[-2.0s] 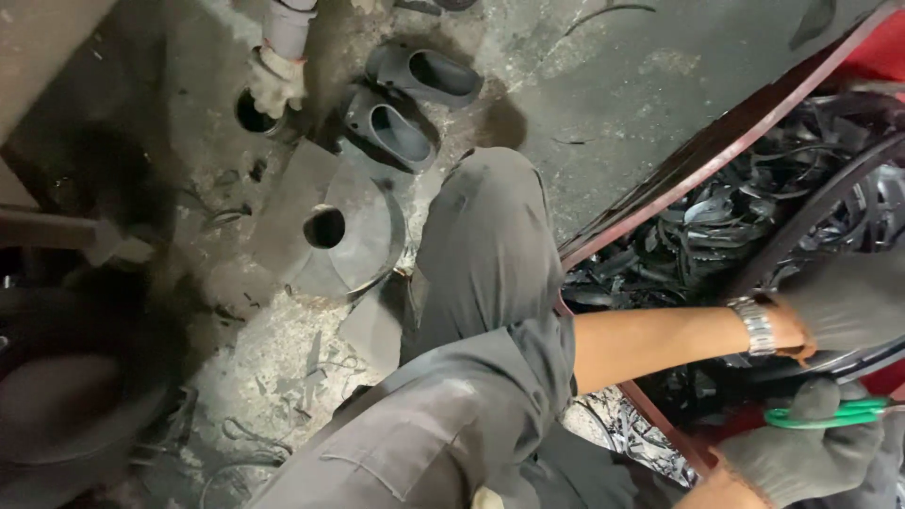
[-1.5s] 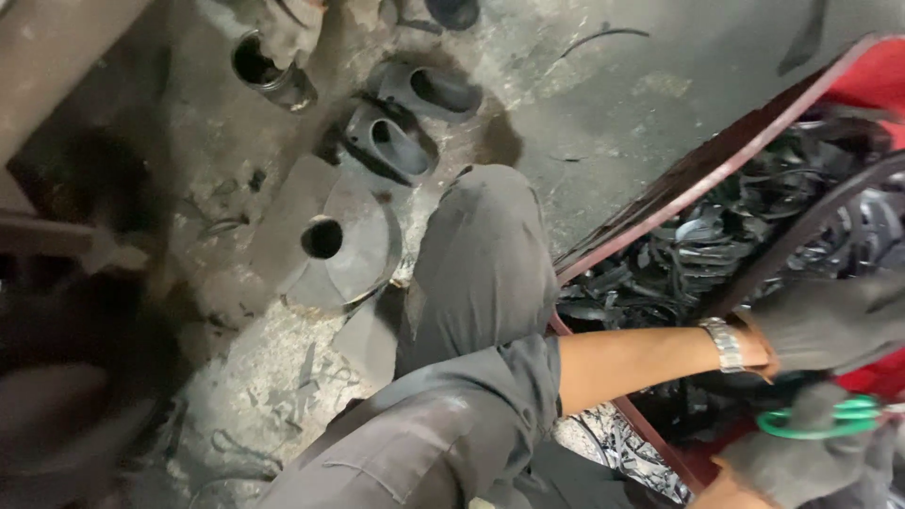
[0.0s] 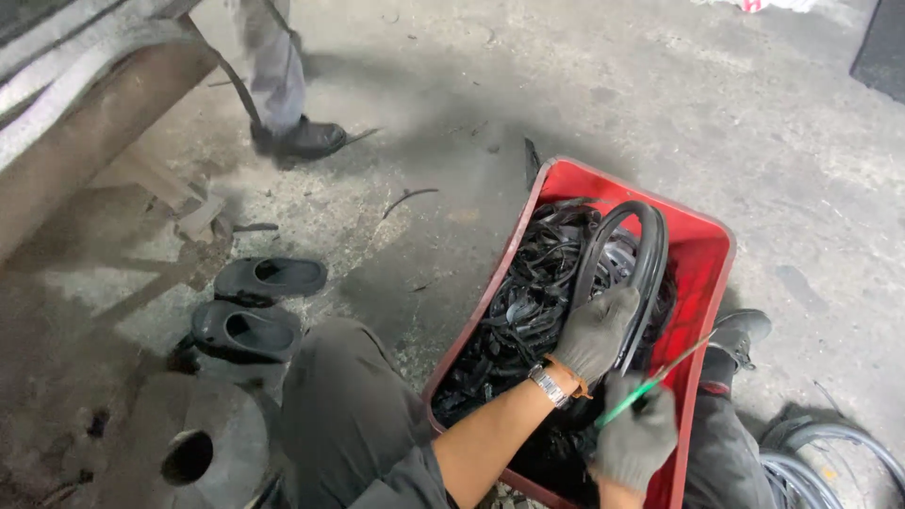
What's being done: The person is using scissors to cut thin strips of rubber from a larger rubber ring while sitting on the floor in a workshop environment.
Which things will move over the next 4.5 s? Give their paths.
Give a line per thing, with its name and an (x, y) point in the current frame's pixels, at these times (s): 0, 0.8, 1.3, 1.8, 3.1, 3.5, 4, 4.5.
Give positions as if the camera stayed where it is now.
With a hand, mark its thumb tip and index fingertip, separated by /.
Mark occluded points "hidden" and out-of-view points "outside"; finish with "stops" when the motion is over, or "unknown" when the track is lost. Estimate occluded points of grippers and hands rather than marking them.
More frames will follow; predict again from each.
green-handled scissors: (655, 380) (610, 446) (585, 438) (592, 418) (628, 437) (642, 442) (587, 448) (599, 428)
large black rubber ring: (626, 290) (618, 319) (607, 321) (604, 326) (634, 335) (652, 341) (617, 340) (615, 336)
left hand: (633, 299)/(636, 291) (625, 285)/(622, 272) (618, 270)/(614, 256) (611, 280)/(613, 266) (665, 283)/(665, 285) (662, 312)/(654, 328) (629, 304)/(619, 269) (628, 299)/(619, 263)
right hand: (619, 375)/(629, 383) (594, 463)/(607, 459) (575, 457)/(590, 449) (581, 436)/(600, 430) (628, 451)/(610, 449) (634, 463)/(618, 451) (579, 466)/(589, 458) (591, 446)/(597, 448)

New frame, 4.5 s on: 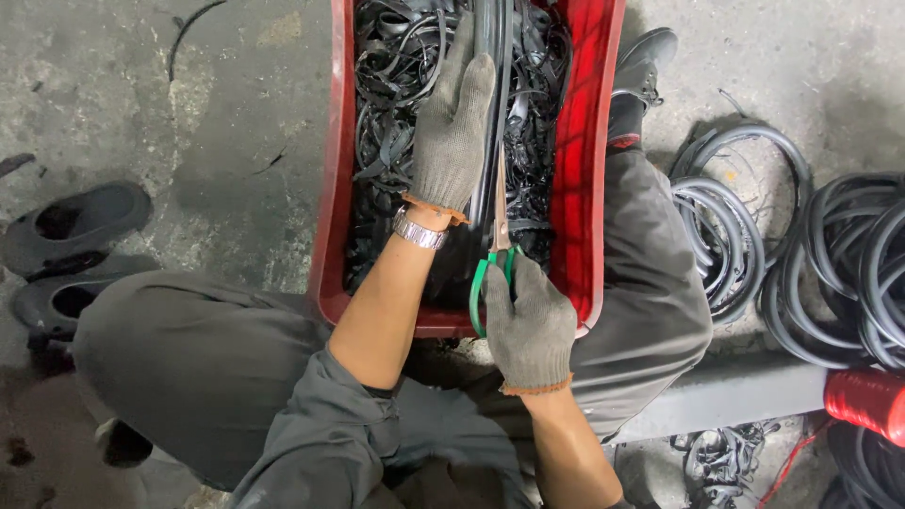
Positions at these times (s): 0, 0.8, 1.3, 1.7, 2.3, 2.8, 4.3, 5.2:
green-handled scissors: (499, 243) (512, 179) (524, 117) (577, 130) (586, 232) (526, 262) (555, 157) (524, 288)
large black rubber ring: (489, 127) (488, 131) (493, 141) (534, 131) (587, 117) (510, 136) (533, 137) (523, 159)
left hand: (486, 68)/(470, 13) (488, 67)/(466, 16) (492, 85)/(472, 37) (529, 104)/(523, 96) (621, 25)/(611, 73) (510, 83)/(486, 34) (537, 129)/(513, 78) (532, 96)/(518, 55)
right hand: (495, 266)/(503, 264) (507, 200)/(519, 214) (529, 148)/(539, 149) (539, 171)/(547, 166) (527, 260)/(553, 233) (521, 288)/(521, 276) (560, 178)/(547, 187) (518, 312)/(516, 301)

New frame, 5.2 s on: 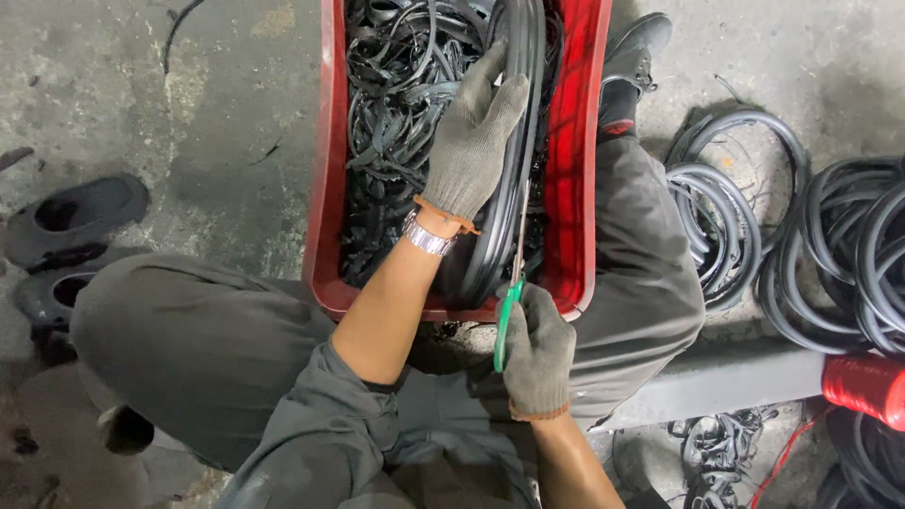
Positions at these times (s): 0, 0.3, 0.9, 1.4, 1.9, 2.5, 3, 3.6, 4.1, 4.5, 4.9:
green-handled scissors: (516, 279) (507, 274) (535, 182) (544, 229) (551, 228) (501, 256) (497, 246) (553, 171) (503, 248) (514, 188) (534, 107)
large black rubber ring: (515, 148) (502, 152) (515, 157) (516, 163) (547, 121) (492, 141) (492, 135) (525, 132) (507, 137) (503, 122) (504, 134)
left hand: (521, 84)/(509, 44) (508, 80)/(495, 39) (518, 100)/(498, 55) (531, 83)/(527, 78) (551, 59)/(559, 58) (488, 54)/(485, 20) (488, 57)/(490, 31) (522, 96)/(505, 57) (503, 87)/(493, 46) (498, 84)/(487, 42) (506, 96)/(496, 62)
right hand: (510, 302)/(509, 291) (503, 298)/(511, 287) (536, 197)/(545, 219) (500, 268)/(513, 256) (519, 265)/(527, 248) (493, 279)/(510, 265) (487, 269)/(504, 254) (546, 194)/(548, 196) (498, 270)/(508, 260) (507, 210)/(517, 216) (536, 120)/(551, 148)

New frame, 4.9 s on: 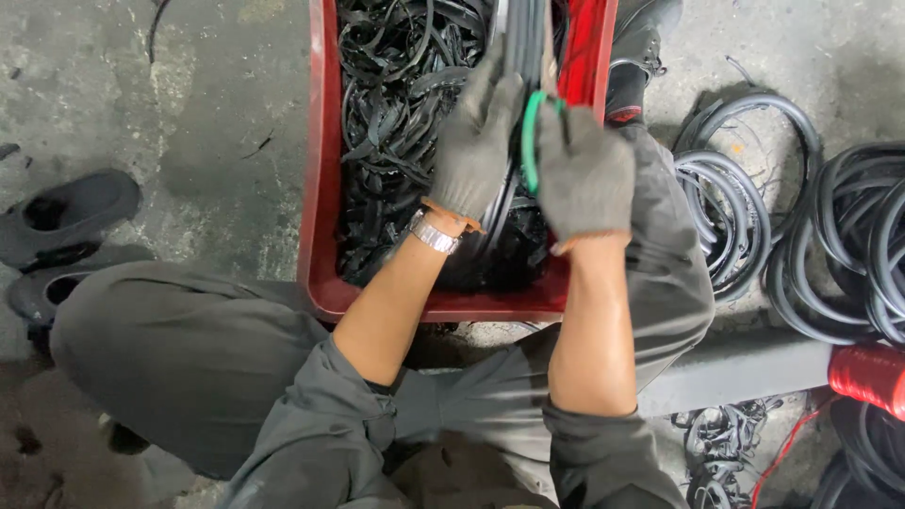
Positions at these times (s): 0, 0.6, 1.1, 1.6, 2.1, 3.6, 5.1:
green-handled scissors: (544, 91) (565, 207) (561, 235) (500, 248) (506, 221) (555, 235) (500, 200)
large black rubber ring: (512, 120) (554, 138) (538, 118) (502, 122) (502, 110) (547, 119) (495, 112)
left hand: (515, 79)/(503, 41) (596, 43)/(591, 66) (541, 67)/(546, 47) (499, 48)/outside (493, 50)/(484, 5) (561, 33)/(559, 13) (480, 49)/(477, 14)
right hand: (546, 105)/(561, 135) (528, 239)/(537, 233) (549, 256)/(540, 244) (494, 272)/(507, 256) (495, 248)/(509, 236) (538, 260)/(539, 250) (495, 219)/(503, 227)

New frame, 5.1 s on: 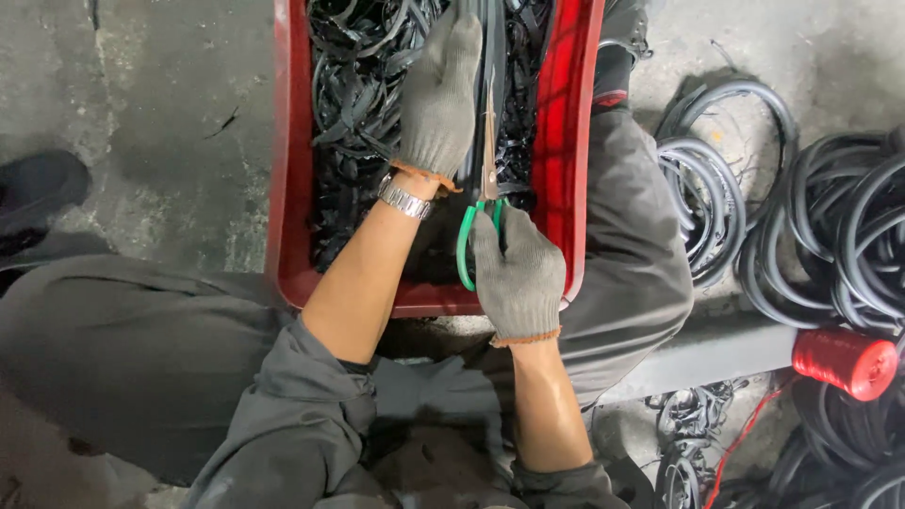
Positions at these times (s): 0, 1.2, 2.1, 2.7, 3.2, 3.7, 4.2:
green-handled scissors: (488, 194) (528, 20) (549, 203) (495, 254) (486, 240) (549, 155) (547, 230)
large black rubber ring: (484, 99) (492, 90) (538, 102) (489, 118) (482, 113) (525, 128) (524, 130)
left hand: (470, 31)/outside (491, 55)/(497, 41) (546, 45)/(553, 45) (485, 41)/outside (481, 39)/outside (531, 89)/(509, 32) outside
right hand: (483, 213)/(491, 221) (529, 45)/(533, 77) (518, 233)/(540, 215) (491, 273)/(497, 261) (485, 265)/(491, 252) (546, 174)/(548, 174) (530, 251)/(521, 254)

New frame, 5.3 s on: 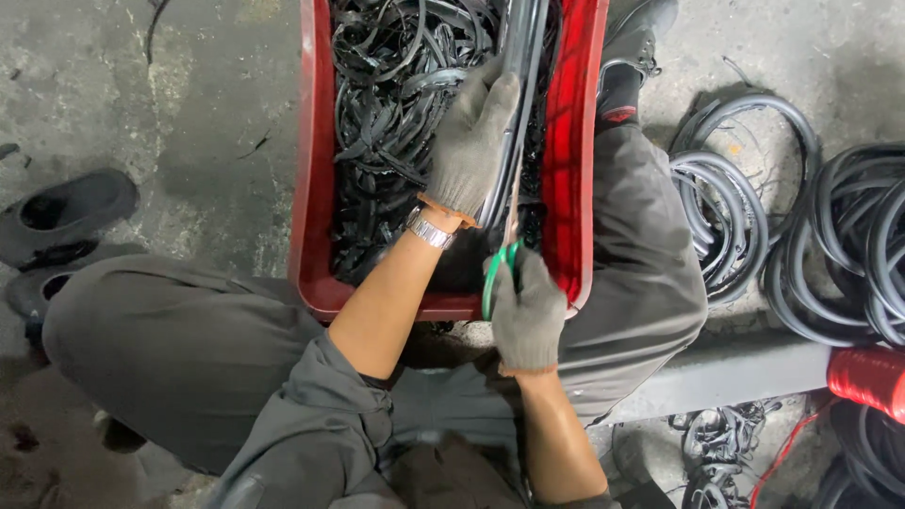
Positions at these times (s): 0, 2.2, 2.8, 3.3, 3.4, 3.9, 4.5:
green-handled scissors: (508, 238) hidden (498, 293) (498, 293) (498, 293) (515, 261) (539, 336)
large black rubber ring: (512, 120) (496, 48) (391, 179) (512, 198) (475, 229) (516, 199) (513, 168)
left hand: (512, 81)/(518, 65) (355, 43)/(337, 54) (297, 70)/(327, 72) (251, 151)/(300, 145) (308, 158)/(354, 149) (516, 150)/(563, 126) (505, 125)/(544, 123)
right hand: (500, 259)/(508, 249) (610, 171)/(587, 149) (696, 263)/(649, 243) (574, 202)/(561, 201) (527, 214)/(534, 211) (514, 241)/(536, 238) (543, 316)/(558, 292)

